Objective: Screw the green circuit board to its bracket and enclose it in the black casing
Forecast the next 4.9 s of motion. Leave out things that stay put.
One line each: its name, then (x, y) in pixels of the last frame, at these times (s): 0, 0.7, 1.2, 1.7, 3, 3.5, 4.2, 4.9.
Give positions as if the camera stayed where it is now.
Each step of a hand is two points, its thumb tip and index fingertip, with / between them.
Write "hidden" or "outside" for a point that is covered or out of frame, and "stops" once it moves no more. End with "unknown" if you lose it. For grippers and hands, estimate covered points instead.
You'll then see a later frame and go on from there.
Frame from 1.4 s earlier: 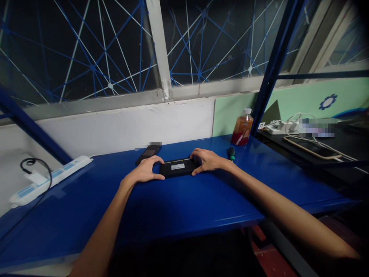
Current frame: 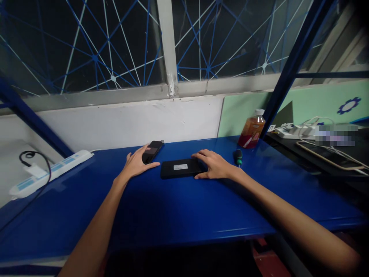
green and black screwdriver: (239, 161) (239, 161) (239, 161) (239, 161) (239, 161) (239, 161) (240, 161) (214, 143)
left hand: (156, 163)/(150, 142) (155, 161)/(148, 143) (184, 179)/(182, 157) (180, 178)/(182, 162) (179, 177)/(180, 158) (180, 179)/(180, 158) (187, 179)/(188, 162) (195, 178)/(189, 164)
right hand: (196, 179)/(191, 156) (196, 179)/(191, 155) (196, 177)/(192, 156) (195, 176)/(192, 158) (195, 179)/(191, 158) (217, 141)/(221, 141) (234, 155)/(240, 151) (216, 137)/(216, 131)

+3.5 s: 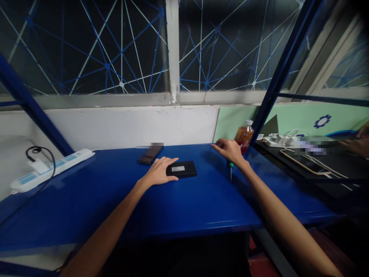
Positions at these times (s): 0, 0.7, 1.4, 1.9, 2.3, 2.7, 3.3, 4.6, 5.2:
green and black screwdriver: (231, 165) (233, 164) (210, 146) (211, 146) (207, 147) (207, 147) (205, 148) (213, 142) (213, 141)
left hand: (179, 178)/(180, 159) (186, 178)/(187, 163) (193, 177)/(187, 165) (193, 175)/(189, 165) (191, 168)/(191, 165) (189, 167)/(190, 167) (189, 166)/(190, 167) (193, 174)/(190, 156) (192, 167)/(189, 151)
right hand: (213, 145)/(216, 145) (227, 159)/(233, 156) (212, 141)/(212, 136) (213, 140)/(214, 135) (209, 141)/(209, 138) (210, 141)/(209, 137) (210, 142)/(209, 136) (216, 136)/(218, 129) (217, 136)/(220, 129)

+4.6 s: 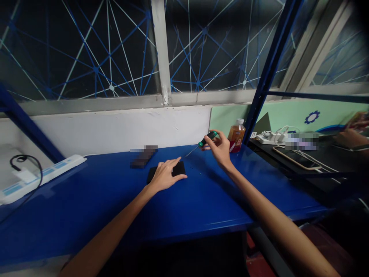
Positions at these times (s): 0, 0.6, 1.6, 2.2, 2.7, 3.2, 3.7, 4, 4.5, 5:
green and black screwdriver: (203, 142) (202, 142) (203, 145) (202, 145) (205, 146) (204, 150) stops
left hand: (186, 176)/(183, 157) (184, 169)/(181, 153) (185, 171)/(182, 154) (185, 172)/(182, 155) (186, 174)/(183, 156) (180, 170)/(180, 155) (169, 165)/(168, 153) (170, 167)/(170, 155) (173, 163)/(173, 154) (154, 151)/(150, 140)
right hand: (207, 137)/(209, 130) (207, 137)/(210, 130) (207, 139)/(208, 134) (206, 140)/(207, 135) (207, 138)/(210, 140) (204, 143)/(206, 145) (202, 143)/(205, 145) (202, 143)/(204, 145) (204, 142)/(206, 144) (204, 141)/(207, 144)

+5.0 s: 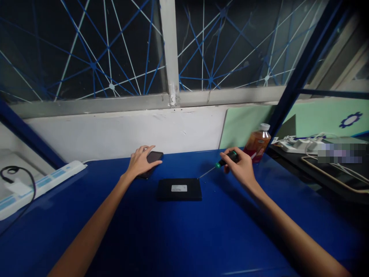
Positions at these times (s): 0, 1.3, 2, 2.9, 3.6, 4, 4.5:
left hand: (160, 160)/(155, 146) (157, 166)/(151, 152) (158, 168)/(152, 156) (157, 168)/(152, 155) (156, 164)/(151, 152) (188, 197)/(186, 169) (190, 195)/(190, 179)

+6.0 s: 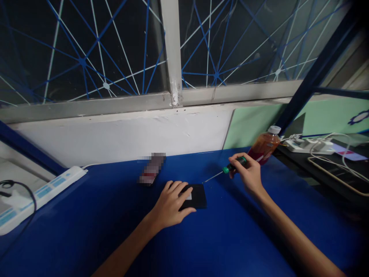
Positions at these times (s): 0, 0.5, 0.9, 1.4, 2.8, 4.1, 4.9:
green and black screwdriver: (228, 169) (229, 173) (231, 174) (228, 178) (229, 179) (235, 172) (224, 172)
left hand: (194, 209)/(194, 190) (208, 202)/(206, 191) (204, 192)/(204, 190) (203, 194)/(203, 193) (207, 213)/(202, 178) (203, 206)/(201, 177) (200, 205)/(197, 177)
right hand: (230, 158)/(233, 160) (232, 162)/(233, 164) (234, 163)/(236, 164) (231, 166)/(233, 167) (233, 169)/(235, 167) (244, 163)/(246, 163) (231, 165)/(230, 164)

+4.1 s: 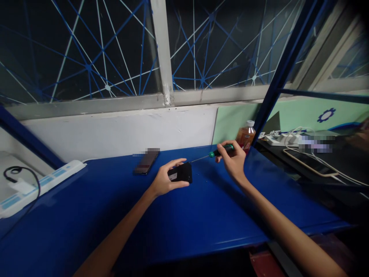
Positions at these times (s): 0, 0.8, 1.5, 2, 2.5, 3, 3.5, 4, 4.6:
black casing with white label: (175, 175) (171, 177) (170, 180) (170, 180) (170, 180) (168, 178) (171, 177) stops
green and black screwdriver: (213, 154) (207, 157) (206, 163) (206, 166) (206, 165) (204, 166) (206, 165) stops
left hand: (187, 182)/(187, 160) (186, 184)/(184, 162) (186, 187)/(185, 166) (186, 188)/(185, 167) (187, 188)/(187, 169) (185, 184)/(185, 165) (189, 183)/(188, 165) (190, 184)/(189, 169) (190, 184)/(190, 168)
right hand: (219, 145)/(222, 147) (211, 150)/(212, 151) (209, 157)/(211, 157) (208, 159)/(218, 168) (207, 163)/(214, 168) (206, 164)/(214, 169) (208, 165)/(213, 167) (209, 165)/(212, 163) (211, 164)/(212, 161)

